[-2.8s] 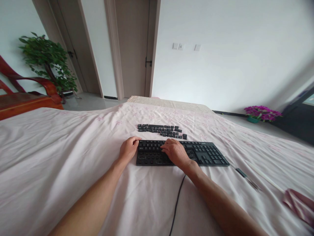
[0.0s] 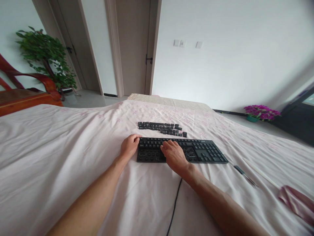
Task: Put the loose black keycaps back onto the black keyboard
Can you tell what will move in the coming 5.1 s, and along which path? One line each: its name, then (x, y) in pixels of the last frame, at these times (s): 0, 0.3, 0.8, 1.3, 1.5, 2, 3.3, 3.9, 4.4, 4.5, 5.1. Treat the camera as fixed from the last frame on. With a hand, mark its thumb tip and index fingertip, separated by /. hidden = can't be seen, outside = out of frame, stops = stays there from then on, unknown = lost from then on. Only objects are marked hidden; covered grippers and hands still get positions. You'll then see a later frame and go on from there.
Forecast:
small black keycap: (161, 132) (161, 132) (161, 132) (161, 131) (160, 131) (166, 142) (165, 146) (166, 146) (166, 147) hidden hidden
right hand: (166, 151)/(163, 153) (170, 141)/(164, 142) (163, 129)/(164, 131) (162, 132)/(162, 133) (162, 132)/(161, 134) (167, 142)/(165, 141) (168, 146)/(164, 147) (168, 148)/(164, 149) (177, 147)/(166, 146) (180, 143)/(170, 140) (167, 130)/(166, 132)

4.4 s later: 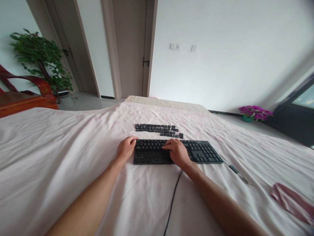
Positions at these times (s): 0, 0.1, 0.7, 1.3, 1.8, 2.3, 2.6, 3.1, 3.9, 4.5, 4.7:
small black keycap: (161, 134) (161, 134) (161, 134) (161, 132) (168, 144) (166, 146) (166, 146) (166, 147) hidden hidden hidden
right hand: (173, 148)/(163, 147) (176, 144)/(166, 141) (164, 131)/(163, 133) (162, 132)/(162, 134) (168, 147)/(167, 146) (167, 148)/(166, 148) (167, 148)/(166, 149) (171, 151)/(166, 149) (167, 132)/(167, 134) (166, 132)/(166, 133) (165, 132)/(165, 133)

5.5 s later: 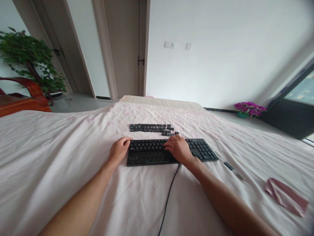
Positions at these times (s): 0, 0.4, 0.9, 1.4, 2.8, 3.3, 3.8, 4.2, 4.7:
small black keycap: (163, 134) (163, 134) (163, 134) (163, 134) (165, 135) (168, 146) stops
right hand: (165, 148)/(164, 147) (165, 148)/(163, 148) (167, 148)/(164, 150) (176, 146)/(165, 146) (166, 135)/(164, 135) (169, 147)/(167, 146) (168, 147)/(167, 147) (172, 149)/(166, 147) (177, 148)/(167, 146)

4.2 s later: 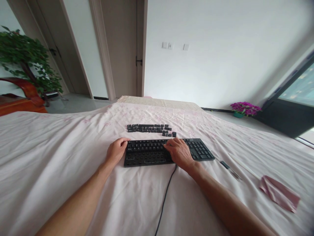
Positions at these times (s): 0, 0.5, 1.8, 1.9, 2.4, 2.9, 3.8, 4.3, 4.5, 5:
small black keycap: (164, 134) (164, 134) (165, 133) (168, 139) (169, 146) (169, 146) hidden hidden hidden hidden
right hand: (169, 149)/(164, 147) (174, 148)/(164, 146) (166, 135)/(165, 133) (169, 139)/(168, 137) (170, 147)/(167, 145) (171, 148)/(167, 147) (171, 134)/(170, 135) (168, 134)/(168, 135) stops

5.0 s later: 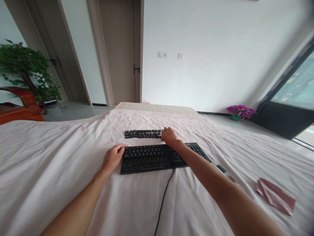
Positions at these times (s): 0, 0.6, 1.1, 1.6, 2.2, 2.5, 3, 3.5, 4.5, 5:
small black keycap: (163, 139) (163, 140) (162, 140) (171, 148) (170, 151) (170, 152) (169, 151) hidden hidden hidden
small black keycap: (166, 140) (166, 140) (166, 140) (166, 140) (166, 140) (166, 140) (166, 140) (166, 140) (168, 138) (174, 151)
right hand: (163, 139)/(164, 140) (162, 143)/(161, 140) (161, 141)/(161, 142) (171, 149)/(170, 149) (169, 154)/(170, 154) (170, 154)/(171, 155) (173, 156)/(170, 156) (175, 142)/(171, 141) (170, 139)/(169, 138) (175, 152)/(173, 151)

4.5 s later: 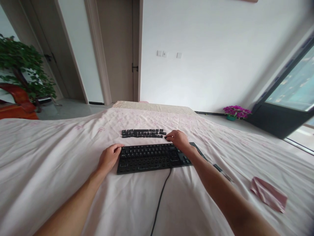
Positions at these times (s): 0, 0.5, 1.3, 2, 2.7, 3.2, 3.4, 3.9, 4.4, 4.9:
small black keycap: (165, 138) (171, 151) (171, 151) hidden hidden hidden hidden hidden hidden hidden
large black Enter keycap: (169, 139) (169, 139) (169, 139) (169, 139) (169, 138) (173, 137) (176, 140) (177, 147) (176, 154) (175, 155)
right hand: (167, 138)/(166, 137) (172, 151)/(171, 150) (174, 154)/(172, 155) (177, 138)/(173, 138) (170, 141)/(168, 137) (175, 139)/(171, 135) (179, 143)/(173, 138) (180, 149)/(175, 144) (179, 156)/(175, 150) (177, 157)/(173, 152)

